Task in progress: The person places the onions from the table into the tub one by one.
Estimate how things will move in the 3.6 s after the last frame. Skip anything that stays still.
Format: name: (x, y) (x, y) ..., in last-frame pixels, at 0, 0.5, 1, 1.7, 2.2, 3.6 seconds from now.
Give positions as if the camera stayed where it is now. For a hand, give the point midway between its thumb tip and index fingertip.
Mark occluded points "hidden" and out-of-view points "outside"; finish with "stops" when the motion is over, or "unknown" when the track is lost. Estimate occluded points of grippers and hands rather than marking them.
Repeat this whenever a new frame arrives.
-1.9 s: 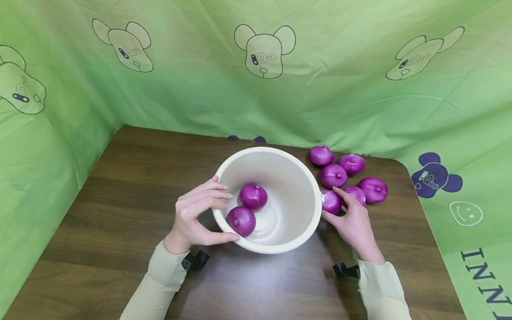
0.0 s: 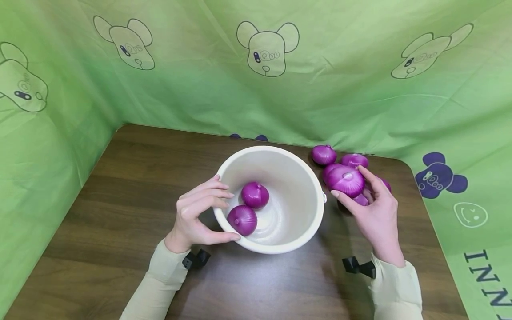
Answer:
purple onion: (346, 182) (354, 172) (354, 169) (347, 170) (341, 173) (307, 193)
right hand: (361, 179) (369, 174) (370, 169) (363, 171) (357, 173) (321, 193)

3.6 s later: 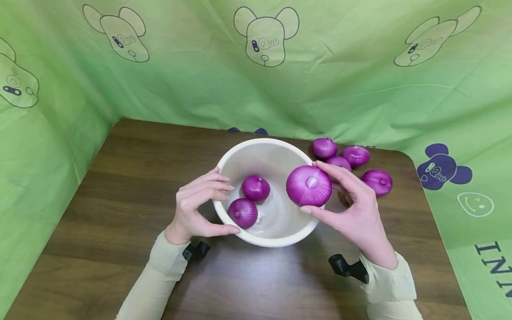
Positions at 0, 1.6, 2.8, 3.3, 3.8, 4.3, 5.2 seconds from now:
purple onion: (309, 187) (280, 202) stops
right hand: (324, 187) (340, 178) (379, 170) (386, 169) (392, 169) (393, 170) (382, 178)

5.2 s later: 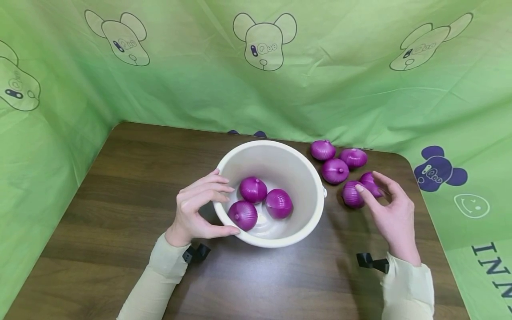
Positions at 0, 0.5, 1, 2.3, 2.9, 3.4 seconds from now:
right hand: (379, 180) (375, 184) (372, 188) (359, 193) stops

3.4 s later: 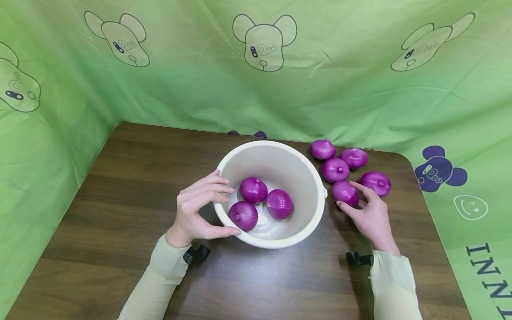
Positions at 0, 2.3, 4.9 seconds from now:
purple onion: (345, 194) (349, 181) (346, 174)
right hand: (358, 192) (363, 181) (362, 175)

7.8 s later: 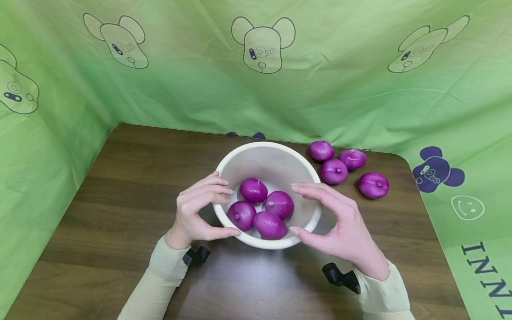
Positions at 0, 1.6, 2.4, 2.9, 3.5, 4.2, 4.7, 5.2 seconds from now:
right hand: (305, 208) (335, 190) (352, 183) (362, 177) (381, 173) (400, 169) (408, 167) (406, 171)

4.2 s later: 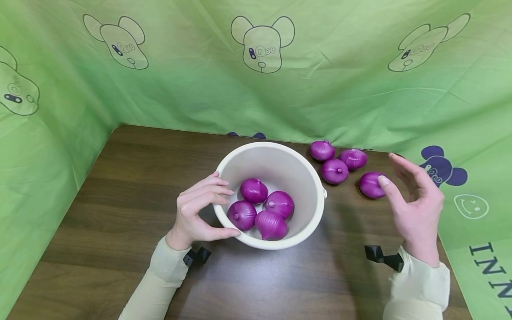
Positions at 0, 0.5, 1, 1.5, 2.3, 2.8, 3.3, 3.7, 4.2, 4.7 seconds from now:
right hand: (401, 168) (410, 167) (407, 170) (403, 173) (399, 178) (397, 181) (395, 181) stops

